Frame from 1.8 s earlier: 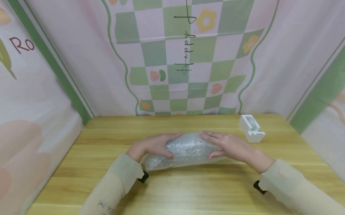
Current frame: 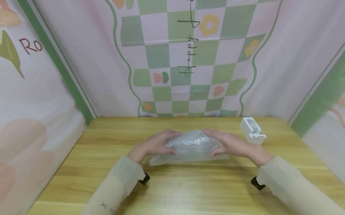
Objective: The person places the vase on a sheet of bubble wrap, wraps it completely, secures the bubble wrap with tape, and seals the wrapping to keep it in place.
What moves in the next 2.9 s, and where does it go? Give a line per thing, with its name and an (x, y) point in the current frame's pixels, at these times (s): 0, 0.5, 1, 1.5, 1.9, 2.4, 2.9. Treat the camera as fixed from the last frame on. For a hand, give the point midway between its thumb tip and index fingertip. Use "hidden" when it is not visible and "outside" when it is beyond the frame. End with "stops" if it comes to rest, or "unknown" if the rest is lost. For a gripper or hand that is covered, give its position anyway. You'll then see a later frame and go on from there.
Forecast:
right hand: (213, 144) (216, 141) (216, 142) (217, 144) (220, 145) (222, 141) (228, 142)

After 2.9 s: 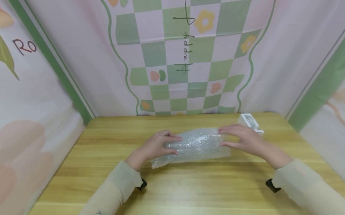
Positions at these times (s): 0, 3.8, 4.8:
right hand: (226, 139) (273, 131) (272, 135)

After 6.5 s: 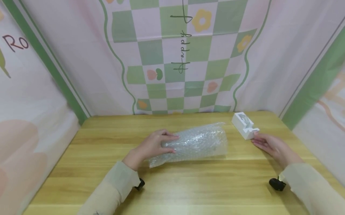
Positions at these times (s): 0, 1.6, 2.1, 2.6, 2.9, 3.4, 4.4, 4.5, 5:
strip of clear tape: hidden (253, 136) (249, 131) (230, 125) (211, 134) (189, 140) (184, 140) stops

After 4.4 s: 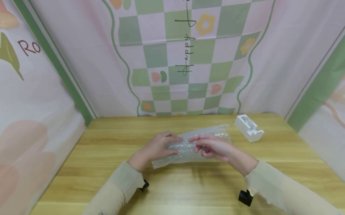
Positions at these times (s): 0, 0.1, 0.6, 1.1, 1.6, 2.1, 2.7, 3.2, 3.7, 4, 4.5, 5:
bubble-wrapped vase: (192, 146) (193, 146) (193, 146) (193, 146) (193, 146) (193, 147) (192, 147) (193, 147) (193, 149) (193, 150) (190, 154) (190, 156)
left hand: (189, 147) (189, 147) (191, 146) (191, 147) (191, 147) (191, 147) (192, 148) (192, 148) (192, 151) (193, 153) (198, 156) (199, 158)
right hand: (198, 143) (199, 143) (199, 145) (201, 147) (204, 158) (199, 150) (201, 151) (202, 152) (216, 157) (217, 158) (219, 158) (216, 151)

